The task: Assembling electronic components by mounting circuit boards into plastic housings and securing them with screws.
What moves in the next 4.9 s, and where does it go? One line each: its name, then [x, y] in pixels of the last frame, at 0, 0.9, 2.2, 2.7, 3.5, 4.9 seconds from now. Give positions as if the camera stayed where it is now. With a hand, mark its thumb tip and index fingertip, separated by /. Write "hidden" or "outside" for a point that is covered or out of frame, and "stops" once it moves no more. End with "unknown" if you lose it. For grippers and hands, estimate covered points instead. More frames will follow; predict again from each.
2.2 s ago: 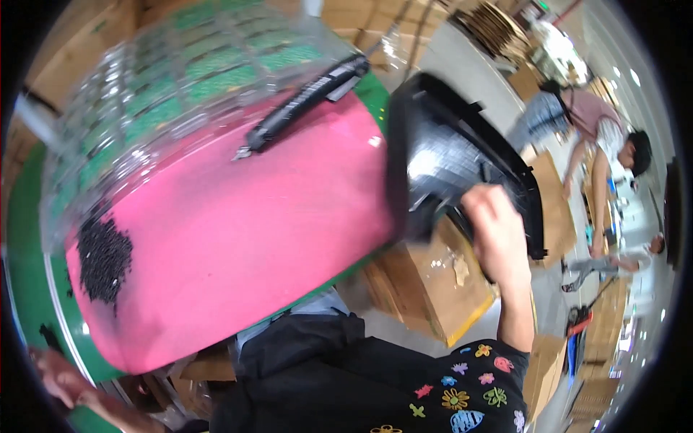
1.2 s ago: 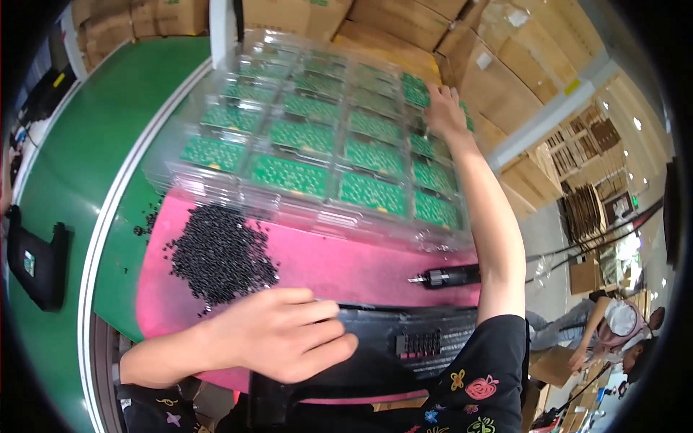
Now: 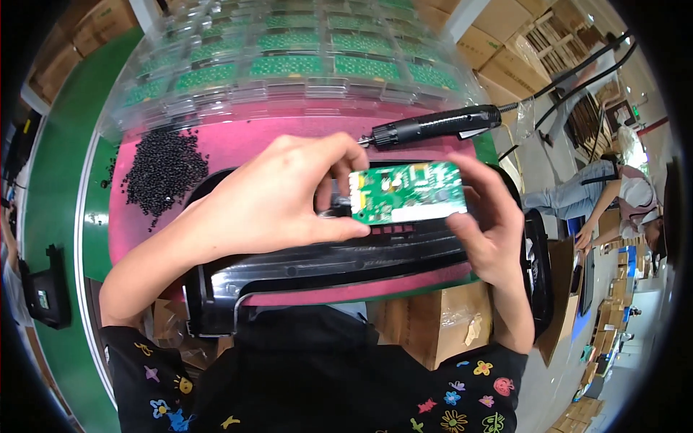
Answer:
green circuit board: [408, 193] [389, 212] stops
black electric screwdriver: [435, 126] [435, 126] [499, 169] [521, 242] [529, 271] [535, 255]
bunch of small black screws: hidden hidden hidden hidden [393, 230] [405, 218]
left hand: [351, 231]/[357, 169] [345, 247]/[353, 196] [357, 210]/[360, 177] [361, 208]/[367, 202] [371, 244]/[374, 223] [359, 210]/[366, 209]
right hand: [440, 220]/[452, 161] [416, 243]/[419, 195] [575, 163]/[534, 86] [622, 257]/[592, 182] [615, 334]/[615, 251] [613, 299]/[608, 224]

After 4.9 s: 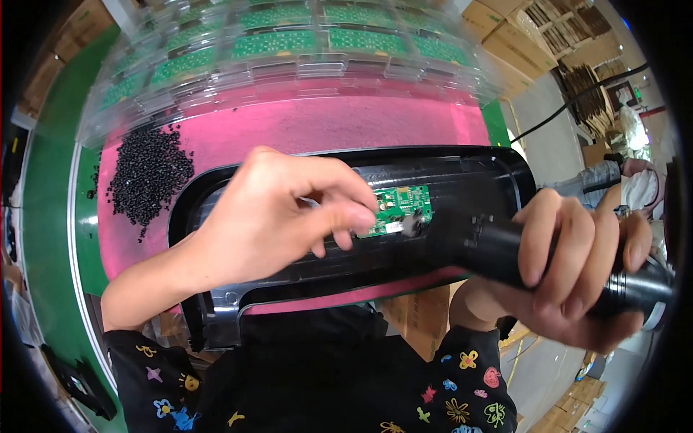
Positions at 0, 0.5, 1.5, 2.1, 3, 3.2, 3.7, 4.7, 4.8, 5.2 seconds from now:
black electric screwdriver: [552, 263] [541, 173] [525, 246] [540, 171] [539, 235] [534, 293] [527, 317] [485, 206] [483, 205] [471, 174]
bunch of small black screws: [413, 225] [406, 225] [390, 223] hidden hidden hidden hidden hidden hidden hidden
left hand: [358, 210]/[367, 209] [350, 247]/[348, 231] [365, 229]/[362, 213] [349, 257]/[347, 238] [360, 227]/[365, 217] [360, 224]/[376, 214] [367, 236]/[380, 220] [340, 194]/[321, 190] [339, 201]/[322, 193] [336, 204]/[309, 204]
right hand: [626, 331]/[635, 252] [571, 167]/[533, 125] [624, 314]/[616, 213] [569, 167]/[531, 120] [628, 268]/[613, 189] [607, 377]/[635, 274] [593, 409]/[634, 315] [522, 248]/[496, 138] [526, 247]/[494, 138] [531, 171]/[466, 106]

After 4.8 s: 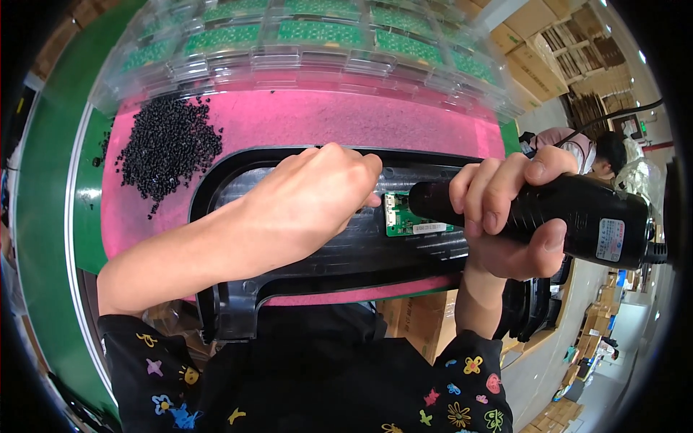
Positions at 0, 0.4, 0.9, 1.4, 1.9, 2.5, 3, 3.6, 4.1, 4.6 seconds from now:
black electric screwdriver: [531, 211] [528, 185] [524, 162] [527, 161] [545, 259] [530, 245] [523, 222] [541, 262] [567, 252] [561, 226]
left hand: [375, 198]/[358, 188] [370, 200]/[343, 197] [369, 208]/[360, 194] [373, 200]/[368, 189] [393, 235]/[396, 213] [387, 197]/[365, 193] [375, 209]/[374, 195] [378, 228]/[377, 211] [372, 251]/[398, 221] [359, 248]/[393, 219]
right hand: [563, 245]/[537, 158] [569, 188]/[519, 128] [529, 169]/[484, 113] [539, 176]/[489, 122] [625, 326]/[622, 241] [545, 307]/[526, 212] [511, 293]/[496, 189] [589, 351]/[591, 239] [615, 295]/[607, 219] [595, 238]/[568, 188]

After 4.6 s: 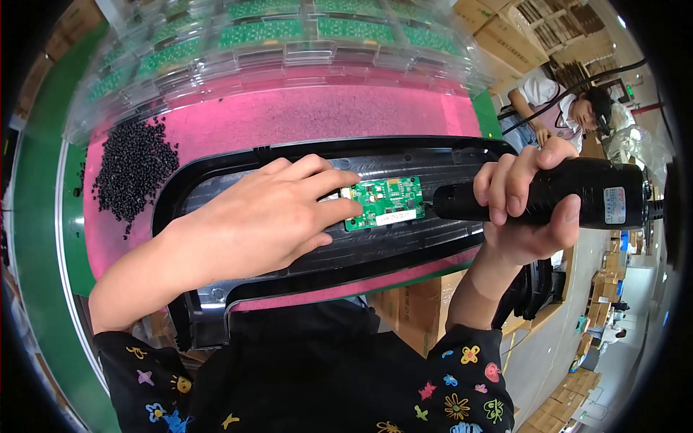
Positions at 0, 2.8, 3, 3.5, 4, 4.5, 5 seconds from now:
black electric screwdriver: [547, 195] [460, 98] stops
black plastic housing: hidden [382, 221] [330, 224] [313, 232] stops
green circuit board: hidden hidden outside outside outside [298, 109] [344, 213]
left hand: [322, 242]/[353, 209] [101, 224]/[77, 151] [250, 183]/[244, 146] [232, 188]/[236, 178] [230, 186]/[231, 174] [284, 189]/[285, 89] [305, 242]/[304, 191]
right hand: [585, 205]/[546, 150] [451, 280]/[461, 270] [394, 228]/[408, 205] outside outside [403, 166]/[425, 32] [385, 229]/[385, 181]

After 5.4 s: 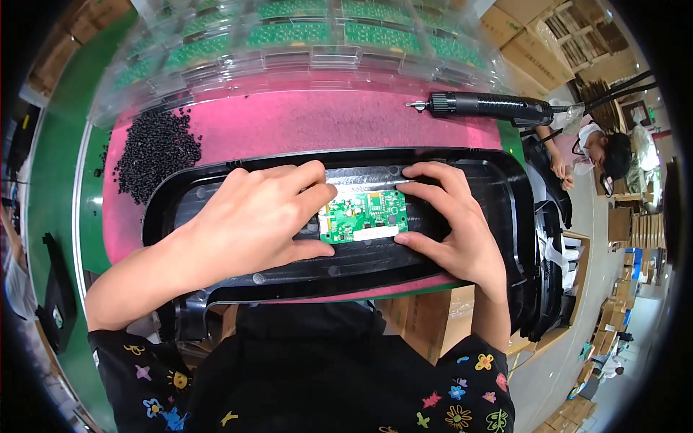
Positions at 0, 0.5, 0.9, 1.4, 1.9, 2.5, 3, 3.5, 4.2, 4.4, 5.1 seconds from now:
black electric screwdriver: [487, 107] [487, 107] [501, 108] [499, 83] [515, 162] [563, 284] [542, 313] [545, 283] [539, 180] [533, 167] [531, 162]
green circuit board: [363, 216] [351, 230] stops
bunch of small black screws: hidden hidden hidden hidden hidden [401, 230] [364, 238] hidden hidden hidden hidden
left hand: [315, 247]/[324, 195] [281, 198]/[277, 153] [181, 162]/[184, 132] [177, 143]/[181, 131] [311, 198]/[324, 184] [338, 222]/[356, 205] [345, 228]/[366, 205] [332, 211]/[330, 191] [317, 256]/[328, 230] [306, 250]/[321, 226] [296, 241]/[317, 222]
right hand: [406, 237]/[407, 189] [436, 222]/[452, 167] [539, 114]/[541, 97] [514, 58]/[535, 67] [639, 155]/[583, 88] unknown

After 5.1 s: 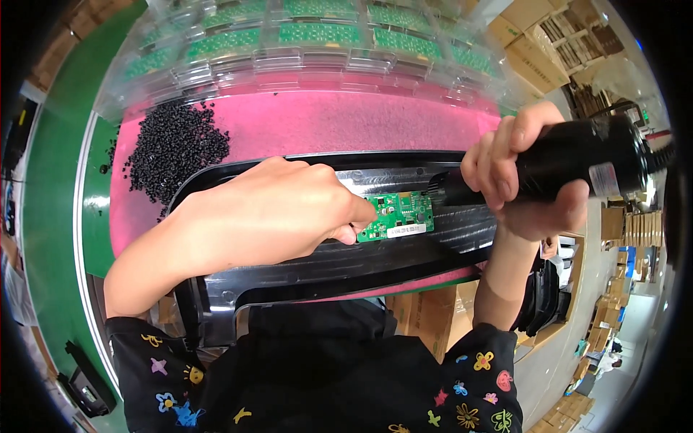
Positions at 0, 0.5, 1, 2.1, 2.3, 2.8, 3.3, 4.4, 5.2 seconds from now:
black electric screwdriver: [547, 165] [568, 203] [620, 276] [567, 274] [565, 272] [559, 284] [522, 219] [528, 217] [499, 253]
left hand: [331, 233]/[349, 216] [369, 217]/[366, 198] [365, 195]/[364, 202] [390, 238]/[385, 207] [389, 233]/[383, 204] [386, 223]/[379, 198] [335, 183]/[341, 174] [369, 207]/[353, 189] [386, 181]/[349, 177]
right hand: [601, 188]/[517, 125] [644, 228]/[603, 153] unknown

